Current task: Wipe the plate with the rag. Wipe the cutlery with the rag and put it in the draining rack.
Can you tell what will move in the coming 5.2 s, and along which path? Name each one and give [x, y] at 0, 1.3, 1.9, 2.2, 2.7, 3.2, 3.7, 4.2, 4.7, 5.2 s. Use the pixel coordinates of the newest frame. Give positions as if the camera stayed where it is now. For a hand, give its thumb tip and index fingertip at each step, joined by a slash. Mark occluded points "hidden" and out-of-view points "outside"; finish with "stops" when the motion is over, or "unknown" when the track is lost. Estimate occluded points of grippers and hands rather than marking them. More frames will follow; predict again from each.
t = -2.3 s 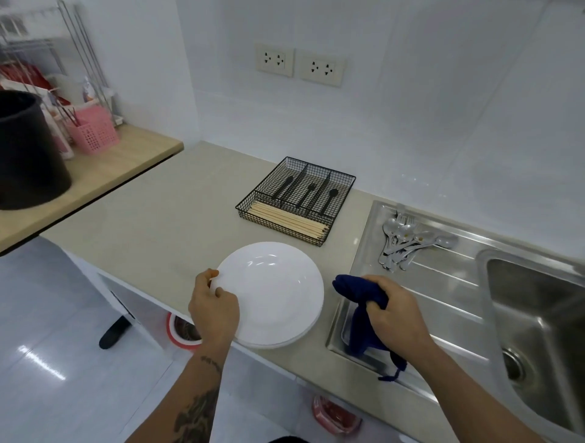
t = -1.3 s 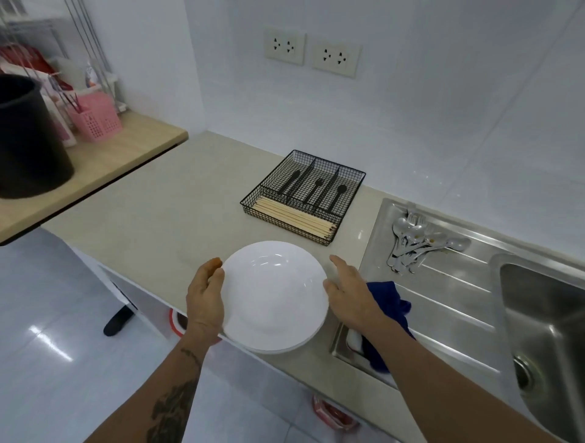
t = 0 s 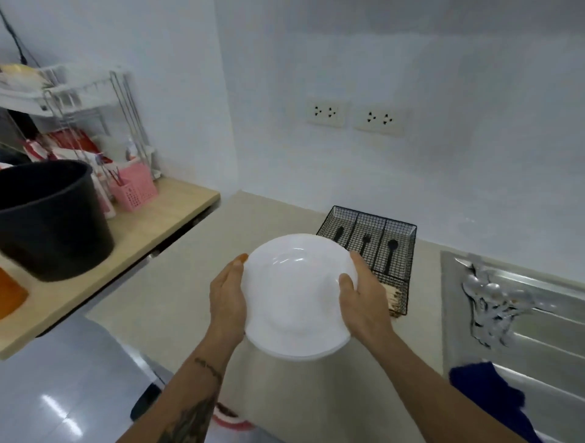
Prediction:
stack of white plates: [298, 295] [270, 225] [279, 222] [277, 219] [271, 212] stops
dark blue rag: [492, 395] [492, 395] [492, 395] [492, 395] [492, 395] [469, 419] [509, 422] [579, 435] [576, 435] outside
metal spoon: hidden hidden hidden hidden hidden hidden [507, 308] [507, 308] [516, 308] [509, 324]
left hand: [246, 262]/[255, 262] [241, 190]/[248, 193] [253, 192]/[260, 193] [254, 190]/[257, 189] [289, 202]/[296, 196] [394, 304]/[409, 298] [450, 348]/[465, 343] [481, 321]/[487, 314] [497, 325]/[486, 316] [505, 338]/[482, 323]
right hand: [343, 274]/[350, 249] [288, 211]/[304, 206] [295, 206]/[307, 201] [296, 207]/[310, 200] [341, 244]/[347, 235] [462, 376]/[462, 359] [502, 423]/[511, 387] [544, 430]/[564, 394] outside/[550, 410] outside/[563, 397]

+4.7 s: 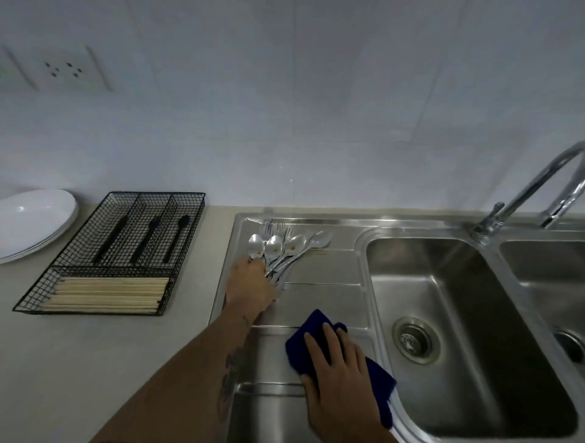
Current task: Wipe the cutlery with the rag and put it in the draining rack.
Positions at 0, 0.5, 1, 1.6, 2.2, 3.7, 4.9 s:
dark blue rag: [329, 356] [338, 357] [279, 319] [278, 311] [207, 338] [198, 334] [233, 332]
metal spoon: [285, 256] [272, 278] [262, 280] [246, 284] [226, 288] [215, 259] [164, 239]
left hand: [270, 280]/[263, 273] [267, 295]/[252, 285] [240, 323]/[239, 314] [218, 295]/[225, 293] [204, 289]/[208, 302] [215, 274]/[218, 272] [155, 236]/[156, 249]
right hand: [298, 392]/[306, 347] [322, 375]/[311, 332] [286, 324]/[277, 281] [293, 331]/[284, 281] [257, 304]/[240, 265] [249, 330]/[238, 280] [262, 304]/[248, 273]

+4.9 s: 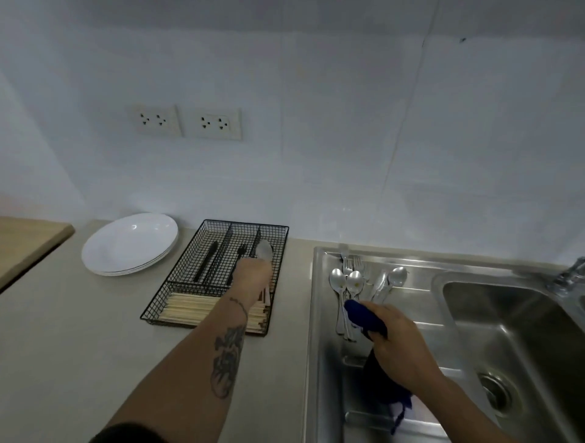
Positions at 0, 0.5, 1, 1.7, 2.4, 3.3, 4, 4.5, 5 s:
dark blue rag: [377, 352] [385, 345] [402, 353] [403, 357] [400, 340] [412, 377] [422, 395] [384, 361] [410, 419]
metal spoon: [265, 265] [275, 253] [274, 266] stops
metal spoon: [339, 296] [339, 296] [346, 283] [336, 301] [366, 344] [375, 359] [372, 354] [349, 321] [343, 325]
left hand: [267, 261]/[267, 273] [282, 269]/[286, 264] [348, 306]/[338, 305] [326, 302]/[323, 311] [356, 334]/[357, 339] [372, 354]/[372, 354] [372, 344]/[368, 338] [344, 318]/[343, 315] [337, 317]/[336, 309]
right hand: [372, 332]/[357, 303] [388, 322]/[375, 295] [403, 335]/[394, 305] [398, 332]/[387, 305] [405, 379]/[389, 328] [427, 373]/[401, 327] [422, 361]/[412, 322] [384, 392]/[380, 337] [410, 390]/[388, 363]

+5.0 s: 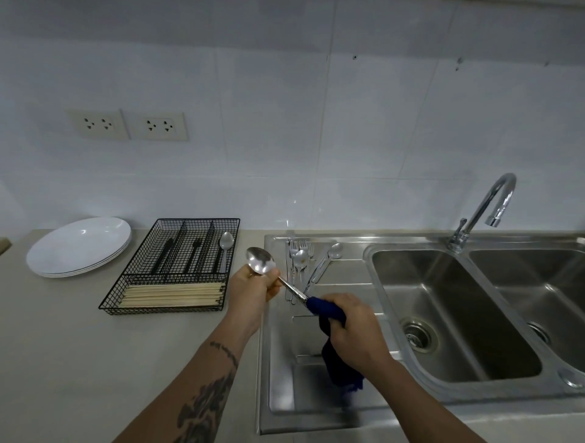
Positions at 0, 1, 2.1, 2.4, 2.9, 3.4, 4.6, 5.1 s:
dark blue rag: [334, 340] [310, 332] [333, 298] [338, 302] [341, 307] [338, 274] [335, 288] [366, 318]
metal spoon: [280, 279] [239, 272] [221, 252] stops
metal spoon: [300, 269] [300, 269] [300, 265] [301, 263] [307, 263] [315, 270] [315, 287] [312, 277]
left hand: [276, 276]/[275, 270] [235, 261]/[238, 270] [301, 272]/[296, 275] [301, 280]/[299, 280] [299, 276]/[300, 274] [315, 277]/[313, 274] [310, 288]/[314, 299] [302, 288]/[311, 288]
right hand: [333, 320]/[316, 302] [307, 318]/[290, 298] [336, 281]/[328, 263] [341, 284]/[333, 265] [343, 289]/[335, 271] [340, 303]/[331, 268] [343, 312]/[329, 270] [368, 298]/[354, 269]

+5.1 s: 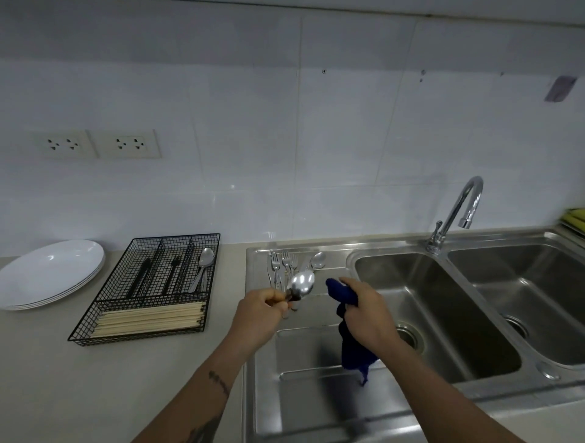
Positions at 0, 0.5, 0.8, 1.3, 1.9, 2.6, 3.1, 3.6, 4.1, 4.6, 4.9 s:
dark blue rag: [350, 329] [298, 301] [298, 303] [331, 335] [276, 305] [298, 317] [293, 316] [329, 319] [345, 311] [342, 306] [337, 274]
metal spoon: [293, 292] [273, 270] [264, 282] [265, 293] [251, 283] [203, 267] [204, 263] [206, 267] stops
metal spoon: [315, 266] [315, 266] [315, 266] [315, 266] [315, 266] [315, 266] [315, 266] [315, 266] [318, 270] [316, 277] [311, 282]
left hand: [285, 304]/[293, 303] [281, 287]/[282, 279] [279, 292]/[282, 284] [265, 289]/[266, 291] [252, 280]/[253, 283] [201, 258]/[200, 275] [200, 268]/[202, 273] [276, 271]/[282, 272] [311, 287]/[307, 279] [305, 285]/[304, 283] [300, 289]/[301, 284]
right hand: [351, 308]/[336, 280] [302, 314]/[290, 284] [303, 325]/[295, 287] [331, 313]/[317, 291] [288, 331]/[273, 292] [299, 303]/[298, 292] [296, 300]/[295, 288] [334, 299]/[335, 289] [344, 306]/[345, 291] [348, 328]/[335, 300] [341, 290]/[337, 261]

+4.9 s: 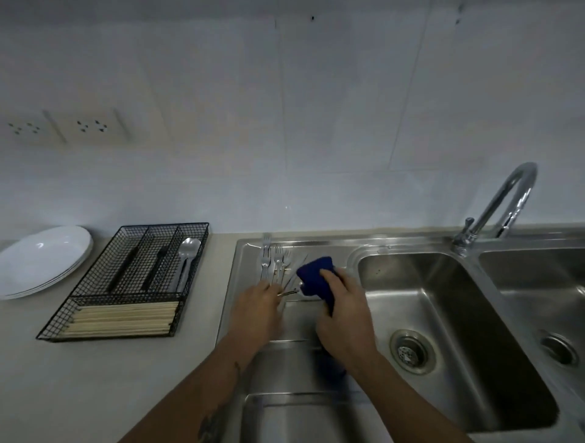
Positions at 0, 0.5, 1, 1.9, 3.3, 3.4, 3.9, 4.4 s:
dark blue rag: [320, 288] [295, 302] [270, 304] [254, 331] [239, 318] [241, 320] [268, 343] [236, 331]
metal spoon: [292, 291] [258, 303] [248, 313] [239, 328] [226, 297] [222, 291] [207, 302] [214, 293]
left hand: [278, 300]/[282, 292] [237, 303]/[242, 305] [221, 318]/[231, 318] [220, 348]/[237, 342] [232, 308]/[231, 299] [222, 299]/[221, 292] [199, 296]/[203, 292] [212, 294]/[215, 296]
right hand: [323, 308]/[322, 271] [303, 329]/[298, 285] [285, 330]/[277, 287] [267, 342]/[250, 298] [248, 342]/[242, 289] [249, 365]/[237, 307] [280, 370]/[264, 326] [249, 329]/[237, 285]

